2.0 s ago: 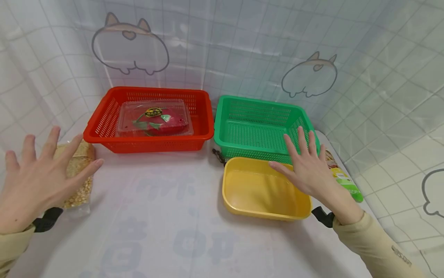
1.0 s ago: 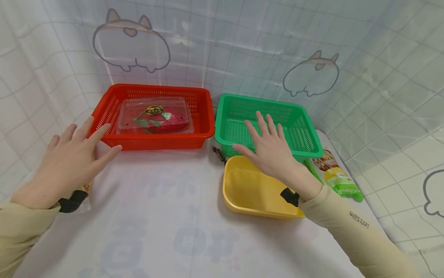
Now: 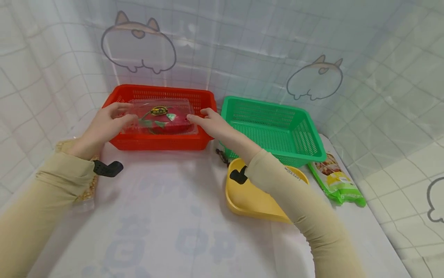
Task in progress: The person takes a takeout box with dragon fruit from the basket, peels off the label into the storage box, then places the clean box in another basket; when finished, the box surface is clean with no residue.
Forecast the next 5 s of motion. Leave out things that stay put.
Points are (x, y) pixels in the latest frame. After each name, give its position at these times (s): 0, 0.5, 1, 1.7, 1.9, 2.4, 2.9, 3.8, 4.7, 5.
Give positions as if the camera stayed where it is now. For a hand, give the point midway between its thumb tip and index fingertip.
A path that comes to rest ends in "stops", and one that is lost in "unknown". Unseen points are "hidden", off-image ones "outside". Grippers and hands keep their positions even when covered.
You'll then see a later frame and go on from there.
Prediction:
clear plastic box with dragon fruit: (159, 117) (159, 117) (159, 118) (160, 119) (160, 119) (161, 118) (161, 111) (157, 101) (161, 106) (161, 114)
black and yellow oval label sticker: (159, 111) (159, 111) (160, 111) (159, 112) (159, 113) (161, 113) (158, 104) (157, 90) (163, 96) (164, 103)
left hand: (127, 107) (129, 105) (136, 104) (137, 108) (136, 108) (136, 104) (132, 93) (122, 80) (118, 86) (118, 96)
right hand: (188, 114) (176, 109) (173, 109) (177, 112) (175, 112) (176, 113) (176, 105) (179, 89) (187, 97) (189, 101)

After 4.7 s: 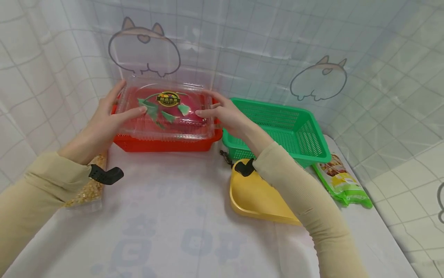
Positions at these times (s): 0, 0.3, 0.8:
clear plastic box with dragon fruit: (166, 109) (166, 117) (166, 126)
black and yellow oval label sticker: (168, 99) (169, 106) (167, 118)
left hand: (125, 90) (125, 100) (126, 114)
right hand: (191, 99) (193, 104) (193, 116)

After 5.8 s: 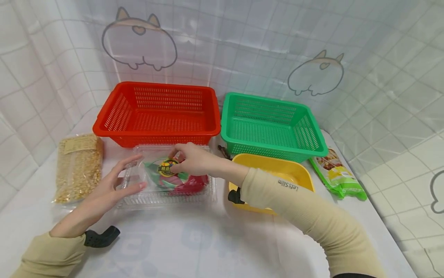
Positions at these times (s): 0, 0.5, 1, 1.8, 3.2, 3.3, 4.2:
black and yellow oval label sticker: (167, 168) (167, 168) (168, 168) (168, 168) (169, 167) (173, 156) (174, 165)
right hand: (162, 166) (165, 164) (164, 163) (165, 162) (168, 159) stops

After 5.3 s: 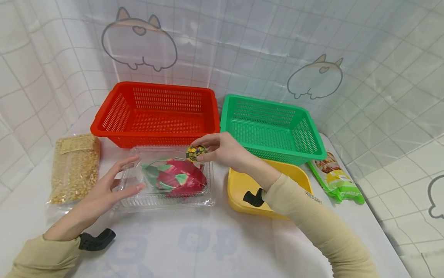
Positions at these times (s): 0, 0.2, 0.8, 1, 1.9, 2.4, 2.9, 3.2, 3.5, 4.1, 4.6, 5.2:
black and yellow oval label sticker: (196, 154) (207, 152) (232, 161) (237, 164) (241, 177) (241, 179) stops
right hand: (187, 153) (198, 152) (224, 164) (229, 167) (235, 177) (235, 180) (233, 181) (232, 182) (231, 182) (232, 181) (237, 182) (240, 182)

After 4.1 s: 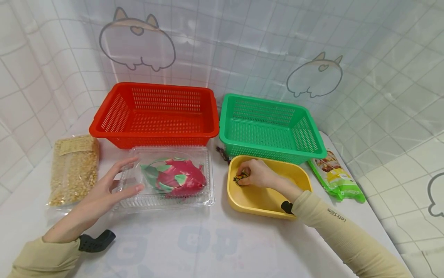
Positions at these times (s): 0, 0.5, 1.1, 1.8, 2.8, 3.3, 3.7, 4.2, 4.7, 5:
right hand: (232, 181) (237, 181) (240, 182) (243, 184) (239, 172) (211, 163) (202, 162) (196, 169) (191, 171) (191, 171)

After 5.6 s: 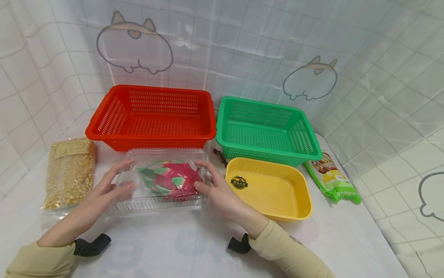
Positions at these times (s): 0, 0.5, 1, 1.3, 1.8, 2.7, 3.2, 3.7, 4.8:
clear plastic box with dragon fruit: (161, 181) (161, 180) (161, 180) (162, 180) (167, 175) (172, 173) (189, 166) (204, 157) (236, 137)
left hand: (124, 172) (122, 171) (122, 170) (120, 171) (116, 171) (120, 165) (142, 156) (160, 145) (198, 125)
right hand: (188, 174) (189, 173) (189, 173) (190, 173) (194, 168) (202, 164) (220, 158) (234, 148) (265, 129)

